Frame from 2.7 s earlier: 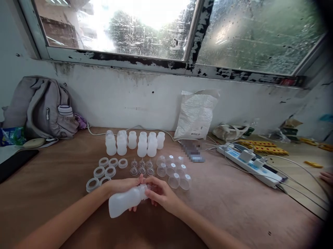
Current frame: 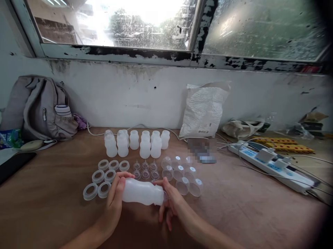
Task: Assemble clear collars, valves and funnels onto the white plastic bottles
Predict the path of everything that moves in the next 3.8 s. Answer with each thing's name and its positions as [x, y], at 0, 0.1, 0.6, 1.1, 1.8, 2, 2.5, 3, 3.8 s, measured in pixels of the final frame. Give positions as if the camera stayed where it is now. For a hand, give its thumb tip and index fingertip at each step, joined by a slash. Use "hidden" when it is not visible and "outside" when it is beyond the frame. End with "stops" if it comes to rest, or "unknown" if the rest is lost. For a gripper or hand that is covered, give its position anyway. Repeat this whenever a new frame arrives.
white plastic bottle with collar and teat: [142, 192] [142, 190] [139, 186] [136, 183] [138, 188] [142, 193] [151, 221] [149, 218] [151, 199]
left hand: [124, 178]/[131, 178] [125, 176]/[131, 177] [125, 173]/[129, 176] [120, 171]/[125, 172] [126, 173]/[131, 176] [131, 175]/[138, 181] [151, 218]/[162, 220] [158, 228]/[162, 218] [158, 202]/[158, 197]
right hand: [163, 177]/[152, 189] [160, 184]/[158, 178] [160, 196]/[158, 176] [159, 189]/[158, 183] [161, 189]/[160, 190] [151, 210]/[150, 184] [163, 210]/[150, 184] [140, 194]/[143, 191] [145, 183]/[149, 177]

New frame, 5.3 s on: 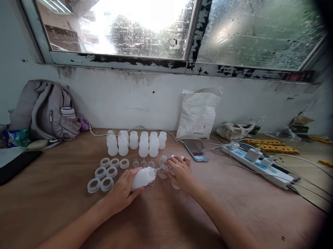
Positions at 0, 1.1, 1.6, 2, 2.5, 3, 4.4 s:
white plastic bottle with collar and teat: [143, 178] [144, 192] [142, 191] [141, 190] [139, 189] [139, 193] [131, 142]
clear dome cap: [163, 172] [159, 181] [159, 181] [159, 182] [159, 182] [158, 186] [134, 129]
left hand: [141, 186]/[144, 168] [144, 194]/[146, 178] unknown
right hand: [166, 170]/[164, 166] [162, 172]/[159, 173] unknown

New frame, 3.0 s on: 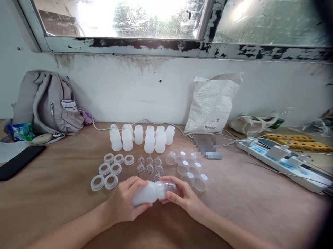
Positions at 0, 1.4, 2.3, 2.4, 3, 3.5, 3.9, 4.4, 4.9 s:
white plastic bottle with collar and teat: [146, 194] [136, 138] [138, 142] stops
clear dome cap: [166, 189] [138, 124] [138, 130] stops
translucent collar ring: [111, 181] [111, 181] hidden hidden [112, 179] [115, 181] [134, 183] [148, 176] [149, 185]
clear silicone teat valve: [158, 177] [158, 177] [158, 177] [158, 177] [153, 181] [154, 183] [150, 188] [153, 199] [152, 194]
left hand: [148, 203]/[149, 184] [107, 154]/[109, 151] [126, 178]/[128, 178] [127, 178]/[130, 178] [114, 185]/[115, 175] [120, 185]/[119, 179] [138, 189]/[139, 181] [156, 187]/[151, 174] [158, 196]/[155, 182]
right hand: [167, 192]/[161, 181] [134, 127]/[136, 120] [155, 173]/[151, 168] [158, 175]/[154, 170] [155, 184]/[151, 180] [155, 189]/[149, 181] [154, 192]/[146, 180] [158, 183]/[153, 172] [157, 178]/[154, 176]

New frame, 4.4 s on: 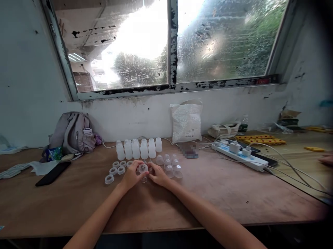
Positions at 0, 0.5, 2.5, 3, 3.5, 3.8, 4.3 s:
translucent collar ring: [143, 169] [143, 175] [149, 166] [148, 167] stops
clear silicone teat valve: [145, 179] [144, 177] [149, 170] stops
left hand: [146, 171]/[143, 165] [148, 178]/[147, 172] unknown
right hand: [149, 172]/[145, 165] [148, 168]/[146, 168] [148, 169]/[150, 170] [150, 173]/[150, 171] [147, 165]/[148, 169] [147, 165]/[149, 170] [147, 167]/[150, 173]

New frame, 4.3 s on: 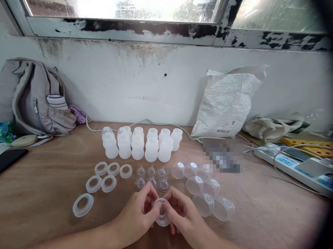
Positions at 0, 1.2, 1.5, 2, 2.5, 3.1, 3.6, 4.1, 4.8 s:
translucent collar ring: [162, 211] [161, 208] [161, 211] [161, 210] [155, 220] [156, 218] [136, 231] [105, 203] [101, 199]
clear silicone teat valve: [162, 212] [161, 211] [161, 214] [161, 213] [159, 219] [159, 214] [139, 229] [107, 199] [102, 195]
white plastic bottle: [126, 133] [126, 133] [126, 133] [126, 133] [126, 133] [126, 133] [126, 133] [126, 133] [130, 102]
left hand: [163, 202]/[159, 206] [157, 212]/[158, 205] [160, 206]/[159, 205] [160, 207]/[158, 205] [154, 214]/[157, 210] [167, 213]/[166, 207] outside/[151, 222] [104, 201]/[116, 189] [96, 191]/[109, 189]
right hand: [160, 200]/[163, 209] [165, 212]/[163, 207] [161, 204]/[163, 207] [162, 206]/[164, 209] [169, 226]/[161, 220] [165, 211]/[167, 211] [148, 236]/[146, 230] [127, 114]/[128, 115] [136, 89]/[137, 92]

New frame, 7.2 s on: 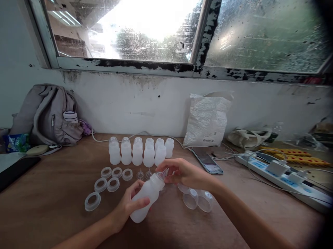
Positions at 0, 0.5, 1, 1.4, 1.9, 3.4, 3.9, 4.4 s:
translucent collar ring: [157, 181] [159, 185] [158, 184] [157, 181] [170, 170] [150, 173] [156, 170] [157, 164]
clear silicone teat valve: [162, 176] [162, 180] [161, 178] [160, 174] [174, 164] [156, 173] [162, 168] [164, 162]
white plastic bottle: [144, 201] [145, 203] [145, 203] [151, 211] [162, 186] [139, 176] [144, 174] [145, 168]
clear dome cap: hidden hidden hidden hidden hidden [172, 172] [169, 159] [168, 159]
left hand: [150, 198]/[149, 192] [151, 201]/[150, 196] [154, 202]/[150, 192] [161, 213]/[161, 206] [173, 200]/[171, 192] [143, 184]/[138, 176] [147, 178]/[145, 174] [149, 173]/[148, 162]
right hand: [165, 179]/[158, 173] [163, 181]/[164, 180] [159, 171]/[172, 181] [148, 185]/[143, 181] [159, 169]/[158, 165] [173, 172]/[166, 166] [173, 149]/[173, 158] [172, 148]/[174, 159]

